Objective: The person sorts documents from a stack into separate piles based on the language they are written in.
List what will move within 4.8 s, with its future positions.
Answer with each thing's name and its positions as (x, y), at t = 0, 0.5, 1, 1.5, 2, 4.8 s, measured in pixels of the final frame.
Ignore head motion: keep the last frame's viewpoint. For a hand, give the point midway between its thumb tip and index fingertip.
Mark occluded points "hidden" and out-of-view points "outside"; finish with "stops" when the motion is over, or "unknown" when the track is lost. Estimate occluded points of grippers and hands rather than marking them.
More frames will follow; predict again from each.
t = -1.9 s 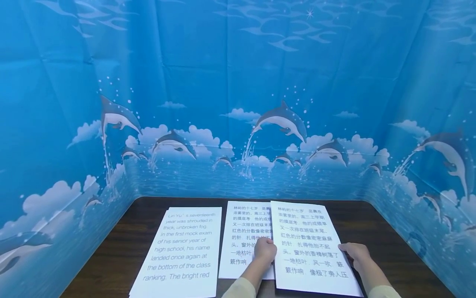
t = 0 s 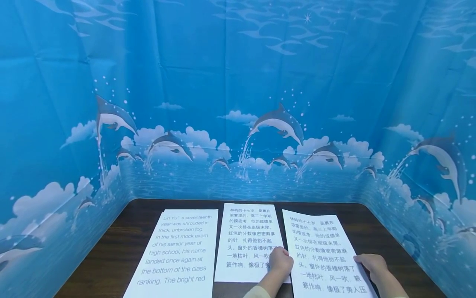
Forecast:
left hand: (284, 259) (284, 260) (285, 259) (285, 258) (282, 258) (236, 237)
right hand: (353, 261) (353, 262) (353, 260) (351, 257) (354, 257) (318, 238)

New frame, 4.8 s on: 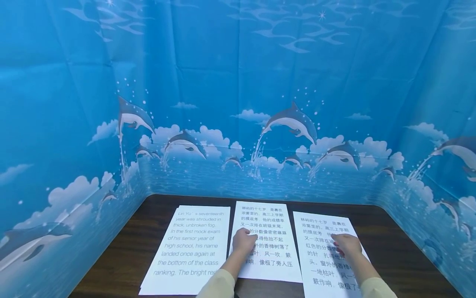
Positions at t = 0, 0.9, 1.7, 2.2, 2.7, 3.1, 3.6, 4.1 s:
left hand: (247, 234) (232, 232) (228, 234) (227, 234) (227, 234) (224, 232) (224, 234) (227, 237)
right hand: (331, 239) (312, 235) (300, 235) (295, 236) (292, 236) (291, 236) (292, 236) (292, 241)

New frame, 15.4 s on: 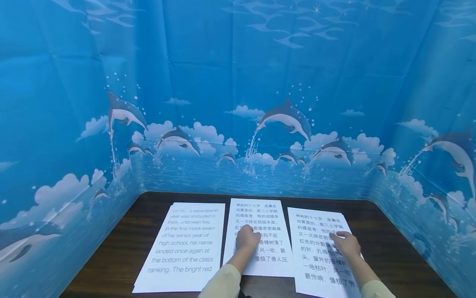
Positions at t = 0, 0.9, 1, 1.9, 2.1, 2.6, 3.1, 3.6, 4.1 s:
left hand: (250, 233) (235, 230) (233, 230) (222, 230) (221, 230) stops
right hand: (330, 235) (314, 231) (313, 231) (296, 230) (291, 230) (286, 231) (284, 231) (285, 231) (282, 235)

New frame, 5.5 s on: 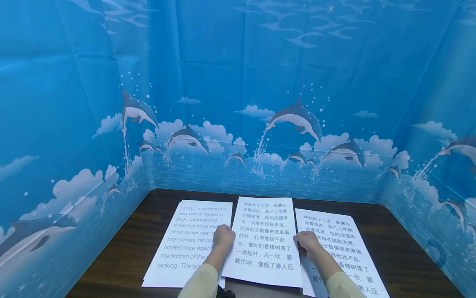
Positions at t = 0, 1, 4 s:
white sheet with Chinese text: (264, 238) (270, 236) (311, 242)
left hand: (227, 234) (232, 231) (270, 236)

